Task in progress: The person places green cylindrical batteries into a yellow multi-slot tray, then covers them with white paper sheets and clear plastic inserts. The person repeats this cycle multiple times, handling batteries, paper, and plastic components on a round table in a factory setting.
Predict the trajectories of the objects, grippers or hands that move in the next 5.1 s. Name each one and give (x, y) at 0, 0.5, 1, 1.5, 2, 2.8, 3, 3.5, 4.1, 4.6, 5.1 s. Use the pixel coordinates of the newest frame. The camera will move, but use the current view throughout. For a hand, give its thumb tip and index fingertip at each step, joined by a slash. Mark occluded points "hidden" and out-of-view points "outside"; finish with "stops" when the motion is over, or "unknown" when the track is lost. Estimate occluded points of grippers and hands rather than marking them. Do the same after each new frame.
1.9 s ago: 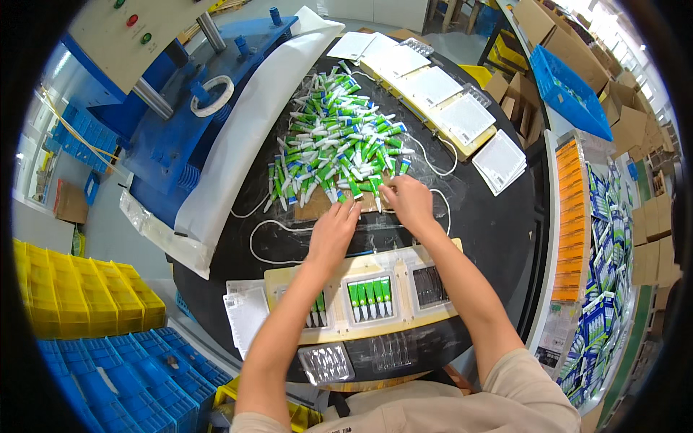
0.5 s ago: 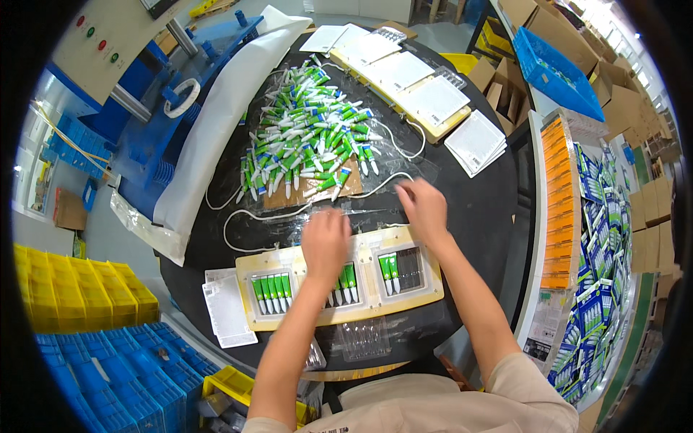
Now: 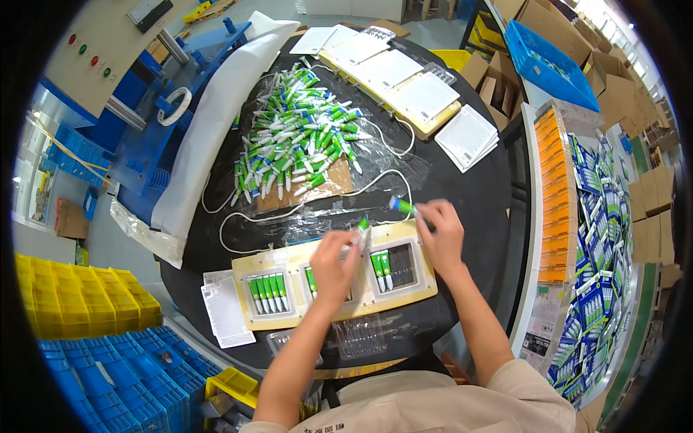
green glue tube: (360, 229) (394, 260) stops
green glue tube: (405, 207) (401, 258) stops
green glue tube: (312, 183) (312, 183) (313, 182) (412, 246) (409, 259) (410, 265) stops
left hand: (359, 245)/(356, 236) (398, 287)/(399, 272) (417, 302)/(415, 277) (400, 317)/(399, 294) (364, 339)/(358, 320) (401, 298)/(401, 262) (399, 302)/(400, 268) outside outside stops
right hand: (416, 218)/(417, 210) (407, 286)/(406, 271) (334, 189)/(330, 183) (420, 257)/(411, 246) (421, 274)/(415, 262) (471, 361)/(467, 355) (484, 393)/(481, 388) unknown

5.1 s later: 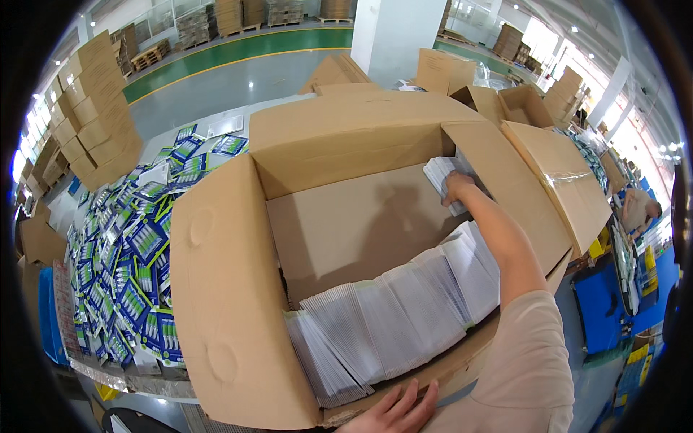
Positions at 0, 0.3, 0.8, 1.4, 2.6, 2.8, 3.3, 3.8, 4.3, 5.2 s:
stack of printed backing cards: (446, 180) (456, 160) (247, 267) outside outside outside outside outside outside outside
left hand: (416, 409)/(430, 391) (417, 408)/(430, 392) outside/(200, 393) outside outside outside outside outside outside outside
right hand: (446, 208)/(453, 174) (458, 184)/(460, 163) (302, 306)/(271, 241) outside outside outside outside outside outside outside

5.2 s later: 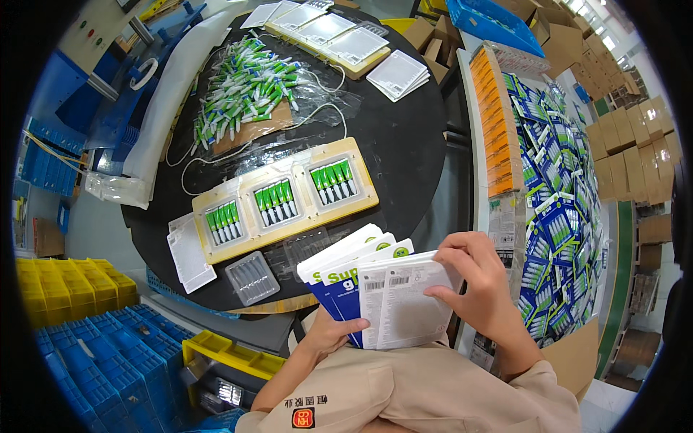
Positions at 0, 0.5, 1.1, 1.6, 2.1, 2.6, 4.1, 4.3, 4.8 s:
stack of printed backing cards: (381, 292) (382, 288) (353, 226) (346, 243) (357, 283) (413, 178) (386, 160) stops
white backing card: (191, 254) (191, 254) (191, 254) (191, 254) (191, 254) (191, 254) (180, 243) (220, 229) (230, 228)
white backing card: hidden hidden hidden hidden hidden hidden (342, 173) (282, 211) (286, 207)
left hand: (366, 325)/(363, 281) (364, 302)/(362, 275) (320, 254)/(310, 234) (328, 264)/(323, 243) (351, 308)/(348, 263) (409, 181)/(421, 173) (188, 283)/(180, 262) (227, 266)/(222, 244) (241, 268)/(246, 247)
right hand: (434, 287)/(440, 258) (452, 324)/(454, 309) (430, 243)/(429, 237) (377, 296)/(376, 286) (362, 288)/(370, 255) (453, 160)/(430, 162) (376, 202)/(361, 182) (307, 238)/(295, 220) (306, 238)/(298, 219)

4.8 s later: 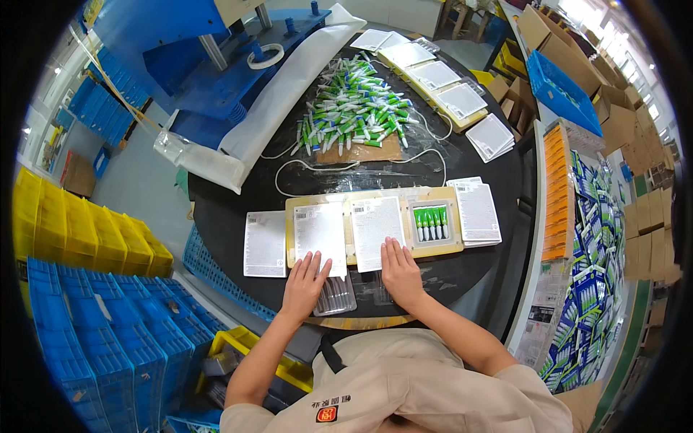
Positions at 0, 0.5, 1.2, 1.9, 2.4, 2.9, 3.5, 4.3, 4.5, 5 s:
white backing card: (478, 212) (477, 213) (440, 220) (426, 229) (429, 226) (435, 220) (435, 220) hidden hidden hidden
white-backed glue blister pack: hidden hidden hidden hidden hidden (433, 75) (433, 75) (383, 226) (345, 222) (311, 232)
white-backed glue blister pack: hidden hidden hidden hidden hidden (329, 241) (329, 241) (329, 241) (329, 241) (312, 229)
left hand: (317, 278)/(329, 260) (326, 276)/(326, 257) (385, 250)/(386, 225) (360, 272)/(354, 252) (332, 286)/(322, 270) (288, 326)/(290, 320) (294, 350)/(307, 342) (214, 266)/(226, 258) (209, 256)/(222, 249) (223, 275)/(226, 272)
right hand: (389, 265)/(387, 246) (471, 248)/(467, 221) (454, 253)/(449, 233) (432, 264)/(427, 245) (411, 235)/(412, 208) (519, 210)/(510, 214) (444, 314)/(439, 321) (403, 254)/(394, 234) (371, 259)/(364, 237) (329, 262)/(325, 243)

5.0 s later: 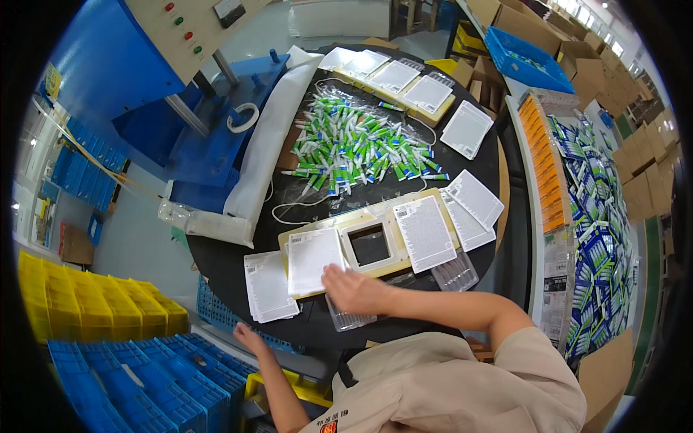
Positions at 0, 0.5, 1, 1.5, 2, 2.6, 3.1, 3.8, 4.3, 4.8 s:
white-backed glue blister pack: (315, 260) (418, 228) (441, 191) hidden hidden hidden hidden hidden hidden hidden
white-backed glue blister pack: (315, 264) (430, 232) (473, 192) hidden hidden hidden hidden hidden hidden hidden
white-backed glue blister pack: (424, 233) (434, 232) (479, 194) hidden hidden hidden hidden hidden hidden hidden
clear plastic blister insert: (351, 314) (351, 314) (351, 305) (359, 306) (314, 259) stops
clear plastic blister insert: (456, 274) (456, 274) (456, 274) (456, 274) (451, 274) (368, 243) stops
clear plastic blister insert: hidden hidden hidden hidden hidden (451, 272) (441, 278) (448, 269) (420, 228) (424, 227)
left hand: (240, 320)/(243, 317) (358, 331)/(357, 321) (345, 327)/(349, 322) (351, 329)/(353, 325) (322, 281)/(323, 274) (371, 298)/(368, 285) (433, 326)/(436, 311) (432, 326)/(442, 307) (357, 260)/(354, 246) (323, 185)/(320, 177)
right hand: (339, 288)/(331, 271) (439, 264)/(434, 249) (494, 207)/(490, 207) (467, 293)/(471, 279) (454, 292)/(455, 289) (371, 268)/(372, 259) (449, 302)/(445, 292) (461, 272)/(460, 267) (425, 249)/(422, 245) (350, 176)/(357, 174)

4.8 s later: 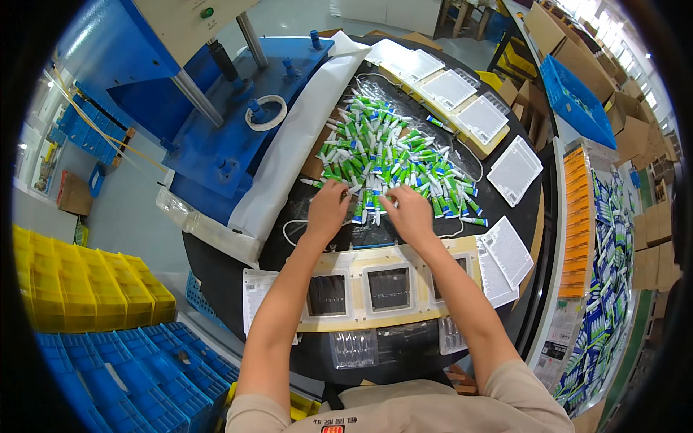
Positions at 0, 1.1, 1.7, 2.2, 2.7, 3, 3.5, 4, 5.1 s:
green glue tube: (342, 196) (311, 289) stops
green glue tube: (383, 200) (316, 288) stops
green glue tube: hidden hidden hidden (329, 196) (318, 235) (331, 289) (328, 289) (328, 283) (328, 283)
green glue tube: hidden hidden hidden (369, 200) (382, 248) (344, 284) (338, 284) stops
green glue tube: hidden hidden hidden hidden hidden (318, 202) (318, 202) (318, 200) (344, 290)
left hand: (347, 202)/(345, 192) (314, 314)/(315, 299) (313, 312)/(318, 293) (315, 223)/(316, 209) (309, 250)/(305, 244) (329, 306)/(327, 298) (328, 309)/(328, 300) (345, 321)/(340, 296) (343, 304)/(337, 280)
right hand: (381, 200)/(389, 199) (325, 300)/(325, 290) (321, 298)/(323, 283) (360, 206)/(377, 206) (386, 255)/(384, 241) (353, 301)/(346, 290) (345, 308)/(337, 290) (332, 207)/(330, 195) (383, 239)/(392, 235)

